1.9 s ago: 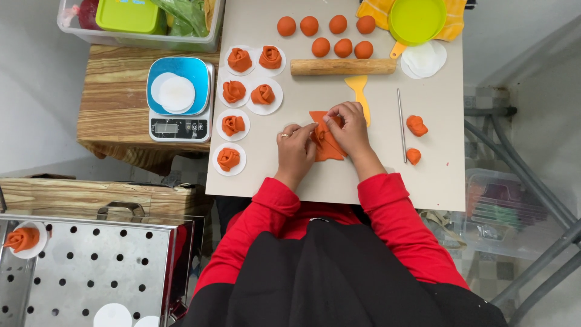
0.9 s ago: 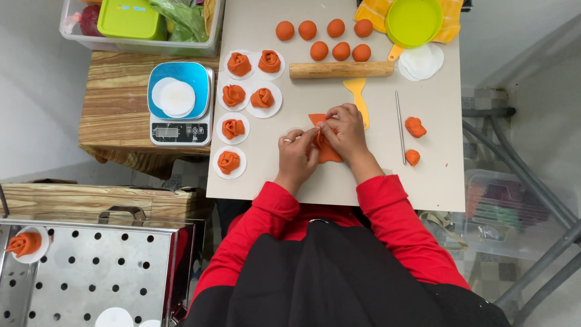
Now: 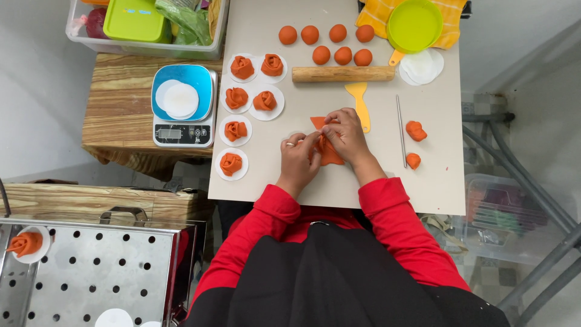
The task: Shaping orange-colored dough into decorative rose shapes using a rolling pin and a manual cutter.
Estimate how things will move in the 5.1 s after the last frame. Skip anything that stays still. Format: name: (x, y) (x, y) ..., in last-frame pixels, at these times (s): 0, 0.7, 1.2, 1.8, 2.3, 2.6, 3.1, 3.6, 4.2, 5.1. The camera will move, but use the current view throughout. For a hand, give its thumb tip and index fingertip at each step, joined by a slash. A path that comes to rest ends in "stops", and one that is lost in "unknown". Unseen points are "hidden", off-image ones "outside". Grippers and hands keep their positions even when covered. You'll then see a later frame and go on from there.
left hand: (314, 150)/(320, 134) (319, 167)/(323, 151) (322, 168)/(325, 154) (325, 170)/(328, 158) stops
right hand: (322, 127)/(325, 132) (325, 122)/(326, 128) (325, 122)/(326, 128) (324, 123)/(327, 127) (324, 122)/(327, 128) (324, 122)/(327, 127) (325, 122)/(327, 127) (332, 120)/(330, 127) (332, 118)/(330, 126) (336, 117)/(331, 125)

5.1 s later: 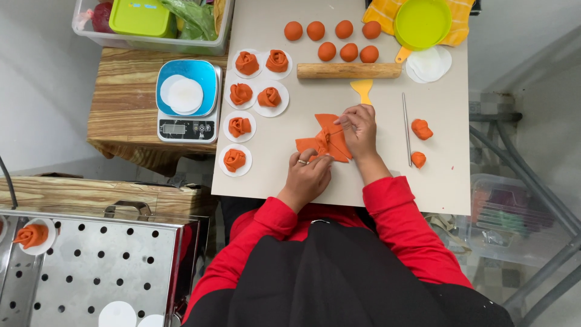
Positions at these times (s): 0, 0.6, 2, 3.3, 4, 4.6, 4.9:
left hand: (326, 167)/(332, 160) (318, 123)/(317, 113) (327, 135)/(337, 125) (334, 139)/(332, 137) (335, 135)/(342, 130) (315, 134)/(316, 132) (318, 140)/(319, 139)
right hand: (342, 114)/(336, 123) (350, 140)/(356, 130) (342, 133)/(343, 136) (324, 150)/(338, 131) (340, 144)/(342, 133) (334, 134)/(334, 125) (330, 132)/(331, 128)

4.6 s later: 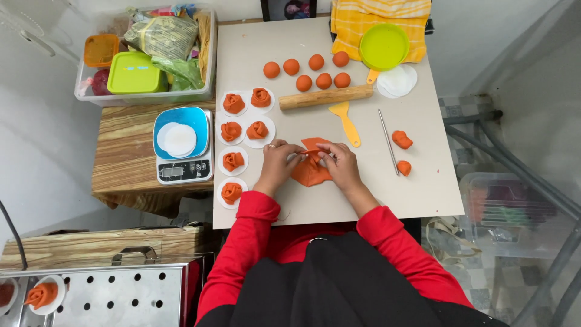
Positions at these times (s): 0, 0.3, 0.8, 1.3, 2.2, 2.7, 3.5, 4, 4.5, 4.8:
left hand: (302, 156)/(303, 154) (305, 162)/(306, 161) (305, 156)/(305, 155) (305, 151)/(307, 147) (304, 166)/(305, 163) (314, 175)/(309, 165) (319, 184)/(309, 163) stops

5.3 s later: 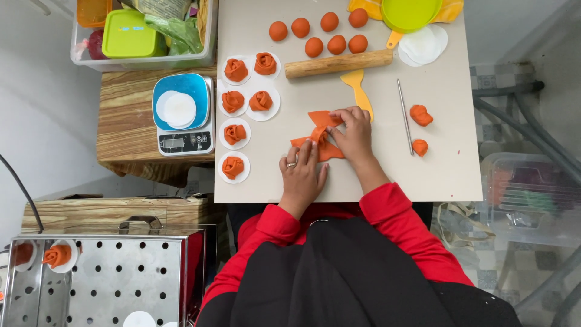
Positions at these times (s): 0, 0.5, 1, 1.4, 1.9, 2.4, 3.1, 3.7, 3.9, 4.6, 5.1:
left hand: (326, 165)/(315, 144) (326, 165)/(315, 145) (326, 166)/(314, 143) (325, 166)/(315, 150) (325, 166)/(315, 152) (325, 166)/(314, 153) (323, 163)/(313, 152) (322, 129)/(317, 131) (319, 128)/(314, 129) (308, 143)/(309, 142) (324, 152)/(320, 151)
right hand: (328, 128)/(332, 116) (327, 128)/(332, 117) (332, 124)/(332, 120) (332, 124)/(333, 121) (333, 123)/(332, 121) (337, 120)/(334, 119) (337, 158)/(341, 152) (334, 156)/(340, 151) (333, 157)/(340, 151) (333, 152)/(339, 152) (329, 148)/(332, 141)

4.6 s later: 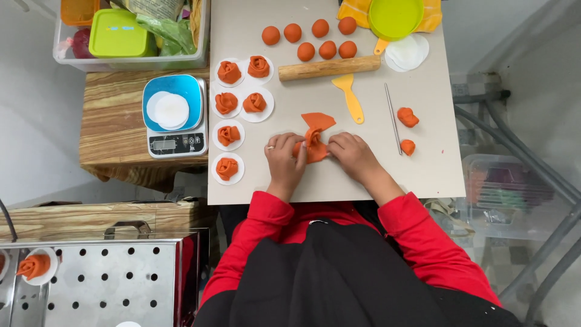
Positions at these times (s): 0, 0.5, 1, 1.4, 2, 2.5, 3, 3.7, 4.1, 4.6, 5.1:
thin metal rod: (393, 119) (393, 119) (393, 119) (393, 119) (393, 119) (382, 121) (331, 144) (360, 150) (342, 138) (345, 134) (347, 141)
left hand: (304, 142)/(305, 141) (318, 151)/(314, 150) (319, 157)/(311, 150) (315, 150)/(312, 150) (321, 175)/(319, 162) (333, 186)/(329, 158) (318, 160)/(308, 139) (326, 171)/(325, 168) (309, 154)/(314, 149) (310, 156)/(315, 152) (310, 169)/(318, 156)
right hand: (327, 151)/(332, 151) (324, 147)/(325, 141) (322, 147)/(323, 148) (324, 142)/(324, 142) (384, 130)/(386, 123) (390, 132)/(395, 136) (341, 154)/(339, 152) (335, 162)/(340, 154) (353, 126)/(363, 114) (324, 152)/(323, 130) (322, 176)/(325, 146)

